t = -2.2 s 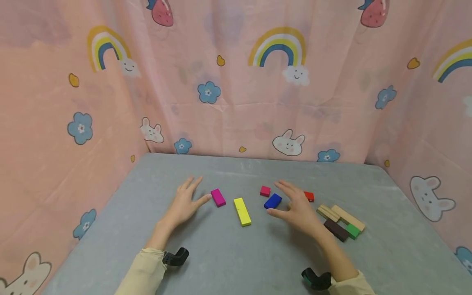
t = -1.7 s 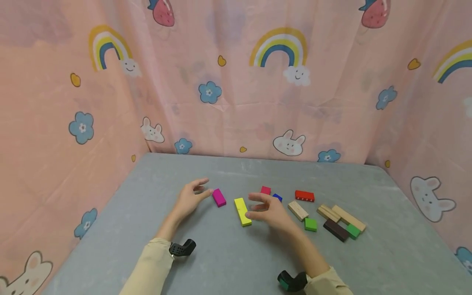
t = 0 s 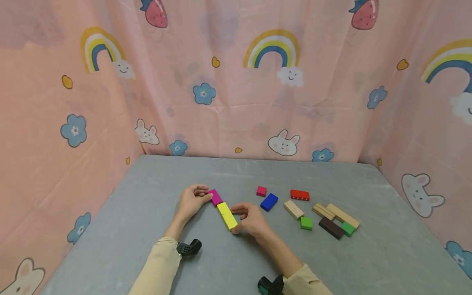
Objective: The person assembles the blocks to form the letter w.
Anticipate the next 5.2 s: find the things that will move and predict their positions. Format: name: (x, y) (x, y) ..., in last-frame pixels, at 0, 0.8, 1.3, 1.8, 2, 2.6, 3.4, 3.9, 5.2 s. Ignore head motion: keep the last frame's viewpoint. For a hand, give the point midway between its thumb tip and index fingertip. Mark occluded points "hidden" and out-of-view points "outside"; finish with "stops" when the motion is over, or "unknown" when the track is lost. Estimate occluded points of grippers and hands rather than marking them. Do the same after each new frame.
left hand: (218, 191) (218, 191) (218, 190) (224, 197) (227, 199) stops
right hand: (238, 220) (238, 220) (238, 220) (237, 220) (238, 220) (237, 220) (252, 201) (268, 187) (268, 190)

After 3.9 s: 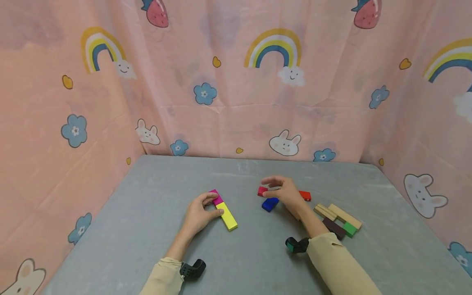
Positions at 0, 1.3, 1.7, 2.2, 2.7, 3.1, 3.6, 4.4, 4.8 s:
small pink square block: (263, 191) (262, 191) (262, 191) (263, 191) (266, 188) (255, 204) (245, 226) (244, 229) (243, 231)
right hand: (269, 187) (270, 190) (270, 191) (271, 191) (274, 188) (264, 204) (253, 224) unknown

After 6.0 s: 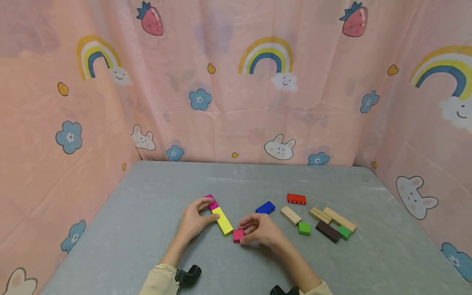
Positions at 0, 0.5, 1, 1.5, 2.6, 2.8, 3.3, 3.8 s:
right hand: (246, 231) (247, 229) (261, 211) (271, 209) stops

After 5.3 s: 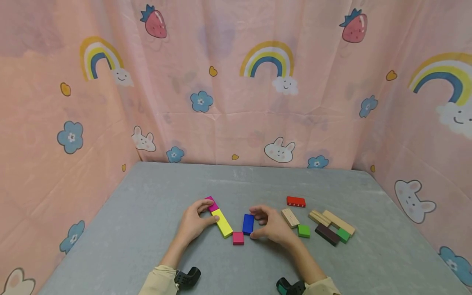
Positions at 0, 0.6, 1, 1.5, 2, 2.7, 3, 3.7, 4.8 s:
right hand: (256, 222) (256, 223) (256, 223) (256, 223) (256, 223) (256, 222) (258, 221) (295, 207) (295, 214)

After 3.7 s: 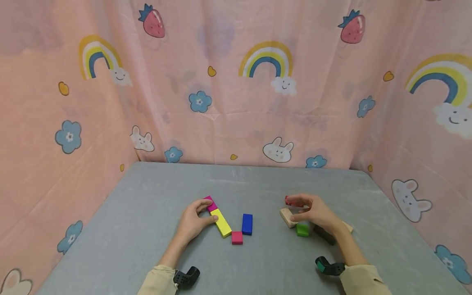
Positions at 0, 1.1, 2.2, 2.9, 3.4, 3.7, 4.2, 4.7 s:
short plain wooden block: (288, 217) (288, 217) (288, 218) (287, 218) (278, 210) (267, 209) (252, 206) (248, 205)
right hand: (293, 207) (293, 213) (292, 215) (291, 213) (282, 205) (271, 205) (256, 202) (255, 201)

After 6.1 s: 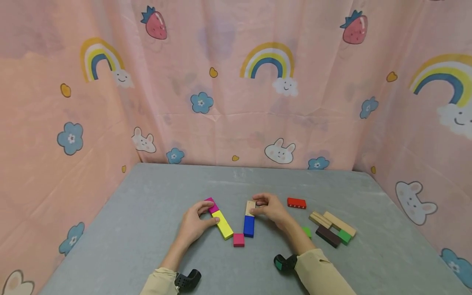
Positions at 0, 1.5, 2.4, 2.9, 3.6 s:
right hand: (258, 204) (306, 221) (310, 229) stops

